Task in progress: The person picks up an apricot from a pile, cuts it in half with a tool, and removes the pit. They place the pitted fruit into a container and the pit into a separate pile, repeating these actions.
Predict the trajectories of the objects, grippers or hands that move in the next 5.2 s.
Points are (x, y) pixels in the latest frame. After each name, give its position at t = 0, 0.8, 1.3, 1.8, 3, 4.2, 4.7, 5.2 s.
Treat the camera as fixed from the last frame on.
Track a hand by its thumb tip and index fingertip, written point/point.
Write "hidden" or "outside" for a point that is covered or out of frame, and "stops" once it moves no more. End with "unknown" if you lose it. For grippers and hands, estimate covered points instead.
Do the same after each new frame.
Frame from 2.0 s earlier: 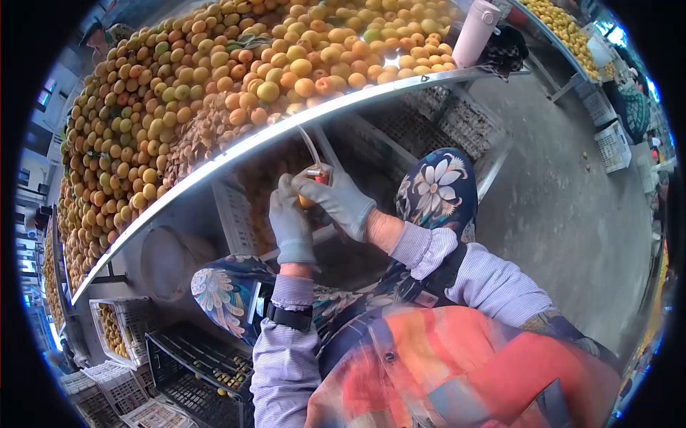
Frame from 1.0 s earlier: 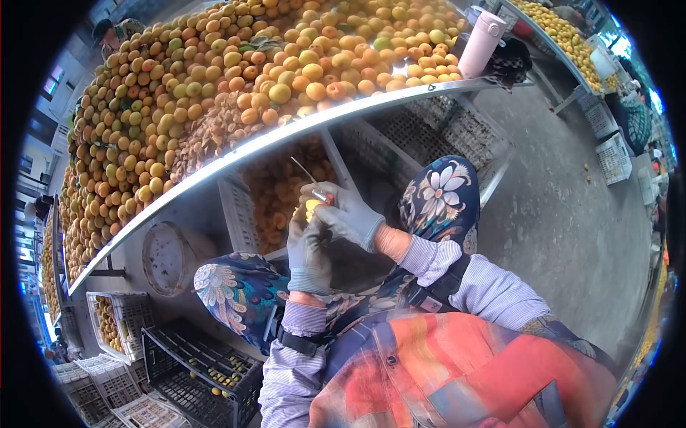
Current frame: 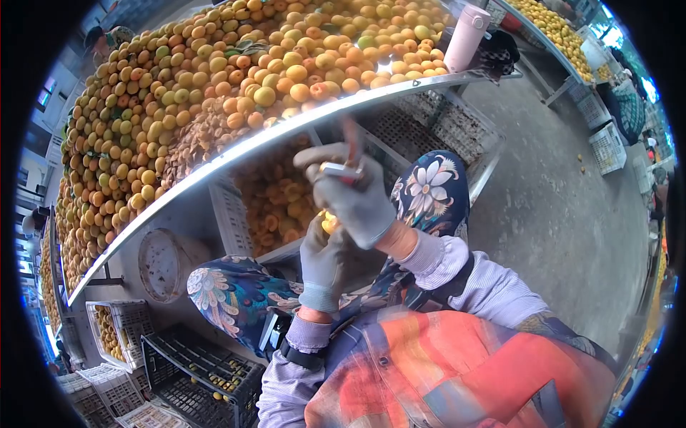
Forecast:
curved knife with red handle: (347, 171) (359, 159) (385, 112) (391, 103) (418, 88) (429, 94) (427, 95) (415, 95)
yellow-orange apricot: (330, 223) (343, 226) (300, 197) (246, 152) hidden hidden hidden hidden
left hand: (342, 227)/(335, 210) (345, 230)/(343, 212) (298, 190)/(300, 178) (248, 135)/(249, 143) (320, 82)/(326, 65) (345, 88)/(354, 73) (339, 87)/(345, 67) (273, 96)/(279, 66)
right hand: (315, 171)/(304, 158) (341, 151)/(335, 149) (368, 97)/(362, 96) (378, 93)/(370, 91) (406, 79)/(394, 81) (418, 83)/(405, 85) (415, 83)/(405, 87) (400, 86)/(395, 93)

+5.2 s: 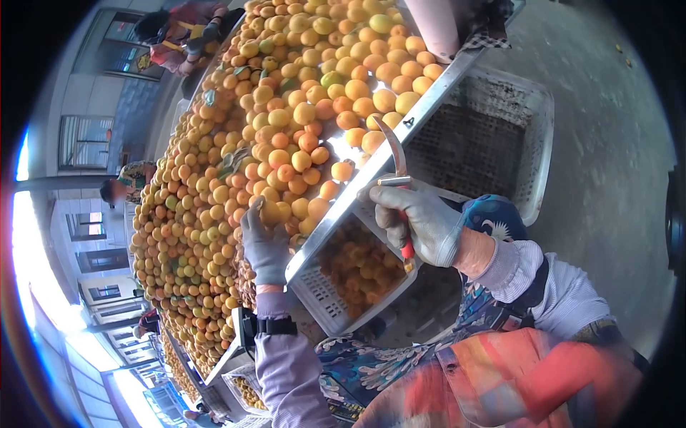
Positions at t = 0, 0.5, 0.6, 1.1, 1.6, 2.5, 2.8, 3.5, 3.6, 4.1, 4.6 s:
curved knife with red handle: (400, 186) (391, 201) (390, 200) (364, 305) (369, 334) (372, 323) (372, 317) (372, 313) (375, 310) (379, 301) (379, 305)
yellow-orange apricot: hidden hidden (232, 230) (317, 323) (331, 341) (344, 336) (340, 339) (350, 325) (353, 322) (357, 316) (351, 316)
left hand: (277, 225)/(260, 199) (263, 224)/(238, 211) (255, 230)/(238, 220) (319, 337)/(303, 307) (337, 353)/(326, 325) (348, 344)/(341, 326) (346, 348)/(331, 324) (362, 332)/(342, 310) (361, 329)/(347, 309) (363, 322)/(351, 303) (350, 319)/(350, 302)
right hand: (375, 190)/(374, 202) (366, 208)/(366, 212) (365, 208)/(367, 211) (357, 322)/(356, 316) (369, 349)/(370, 343) (375, 329)/(371, 320) (376, 327)/(373, 318) (376, 326)/(374, 313) (374, 324)/(374, 311) (380, 317)/(377, 303) (381, 317)/(383, 307)

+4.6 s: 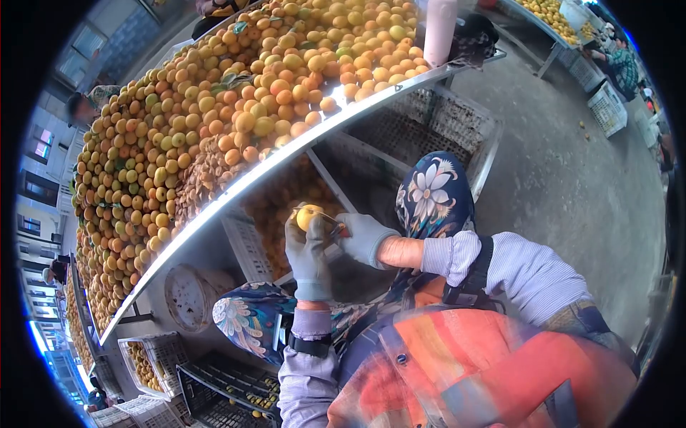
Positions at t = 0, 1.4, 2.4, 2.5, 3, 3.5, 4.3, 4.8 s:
curved knife with red handle: (336, 224) (332, 227) (322, 205) (322, 207) (338, 203) (318, 172) (323, 186) (318, 187)
yellow-orange apricot: (311, 218) (316, 222) (301, 226) (303, 226) (298, 236) (290, 244) (333, 256) (340, 255)
left hand: (313, 215)/(311, 208) (323, 216)/(320, 218) (300, 227)/(309, 222) (297, 227)/(313, 224) (278, 233)/(304, 226) (264, 243)/(295, 224) (301, 239)/(338, 247) (309, 232)/(355, 245)
right hand: (336, 235)/(337, 229) (332, 238)/(334, 233) (304, 220)/(306, 218) (304, 224)/(307, 222) (316, 207)/(309, 210) (297, 173)/(290, 176) (291, 195)/(281, 199) (294, 185)/(286, 195)

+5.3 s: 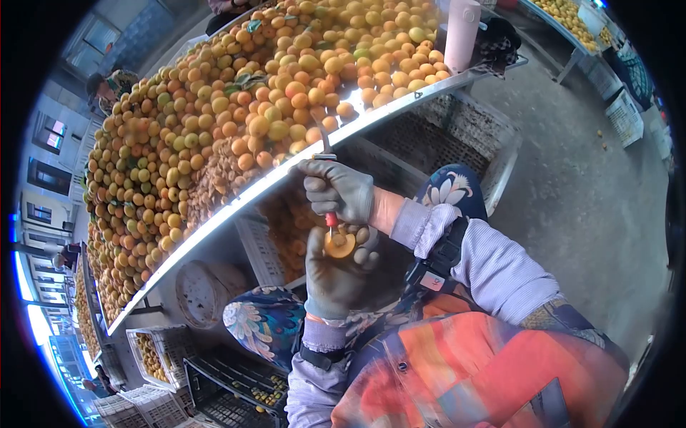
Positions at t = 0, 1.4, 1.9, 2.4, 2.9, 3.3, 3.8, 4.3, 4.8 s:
curved knife with red handle: (328, 169) (352, 118) (363, 107) (367, 146) (345, 181) (365, 169) (358, 198) (359, 238) (365, 242)
yellow-orange apricot: hidden (260, 123) (271, 127) (353, 235) (367, 259) (351, 259) (347, 264) (339, 260) (332, 255)
left hand: (316, 233)/(352, 230) (259, 145)/(247, 123) (286, 137)/(272, 115) (369, 245)/(355, 220) (379, 266)/(368, 246) (366, 272)/(349, 241) (354, 279)/(348, 247) (349, 270)/(338, 244) (337, 267)/(326, 240)
right hand: (305, 163)/(295, 173) (331, 112)/(322, 120) (341, 102)/(337, 109) (332, 144)/(318, 147) (317, 188)/(307, 192) (340, 163)/(325, 171) (329, 207)/(323, 208) (339, 253)/(335, 238) (354, 258)/(352, 249)

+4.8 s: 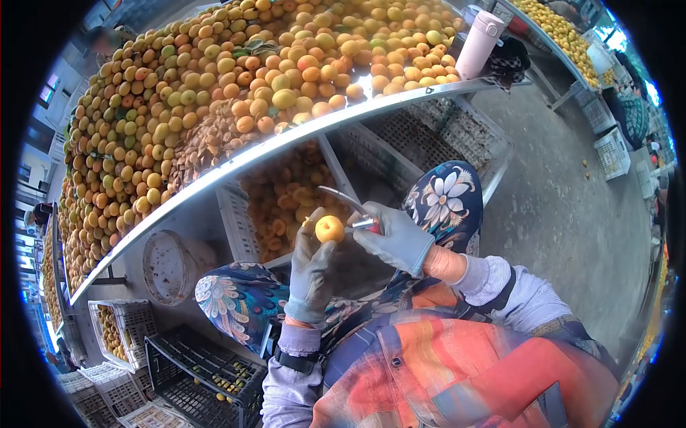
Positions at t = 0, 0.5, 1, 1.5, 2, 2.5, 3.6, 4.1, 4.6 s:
curved knife with red handle: (368, 220) (354, 234) (356, 233) (348, 221) (349, 217) (348, 219) (355, 215) (353, 212) (345, 216)
yellow-orange apricot: (329, 230) (330, 230) (331, 229) (327, 216) (327, 207) (329, 212) (334, 207) (340, 205) (322, 205)
left hand: (336, 243)/(323, 214) (338, 242)/(324, 214) (342, 243)/(326, 216) (343, 227)/(326, 199) (337, 210)/(327, 192) (338, 208)/(331, 194) (337, 209)/(341, 202) (350, 206)/(342, 199) (330, 207)/(323, 196)
right hand: (355, 235)/(352, 226) (355, 249)/(357, 243) (356, 245)/(352, 234) (349, 234)/(346, 222) (352, 227)/(350, 214) (351, 231)/(349, 219) (354, 228)/(355, 222) (351, 226)/(349, 220) (336, 225)/(336, 225)

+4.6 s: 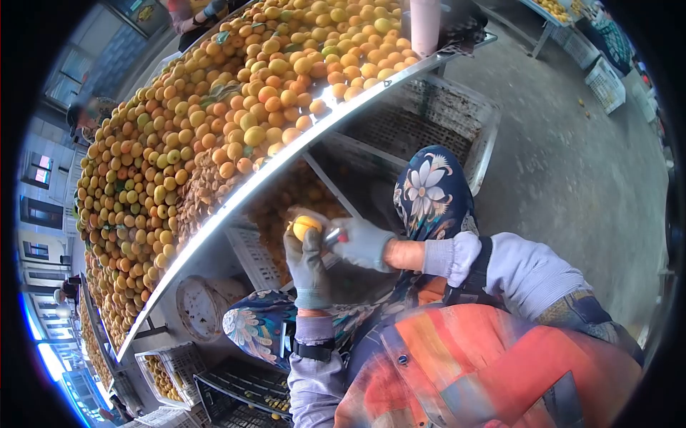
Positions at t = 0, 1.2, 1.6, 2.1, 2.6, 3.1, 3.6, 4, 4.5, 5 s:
curved knife with red handle: (334, 231) (292, 196) (275, 168) (295, 181) (313, 179) (300, 134) (341, 92) (353, 83) (354, 83) (374, 72)
yellow-orange apricot: (307, 228) (283, 250) (297, 262) (323, 263) (322, 256) (285, 228) (175, 190) (251, 215) hidden hidden
left hand: (312, 229)/(308, 218) (258, 253)/(287, 235) (269, 255)/(306, 242) (293, 250)/(328, 247) (302, 246)/(327, 240) (292, 217)/(297, 214) (184, 181)/(178, 179) (260, 209)/(251, 203) (268, 143)/(255, 126) (313, 74)/(300, 48)
right hand: (327, 242)/(328, 241) (275, 199)/(277, 200) (250, 178)/(246, 190) (269, 194)/(263, 203) (288, 178)/(285, 189) (276, 134)/(271, 143) (321, 85)/(315, 92) (331, 75)/(324, 82) (334, 73)/(326, 84) (355, 67)/(342, 73)

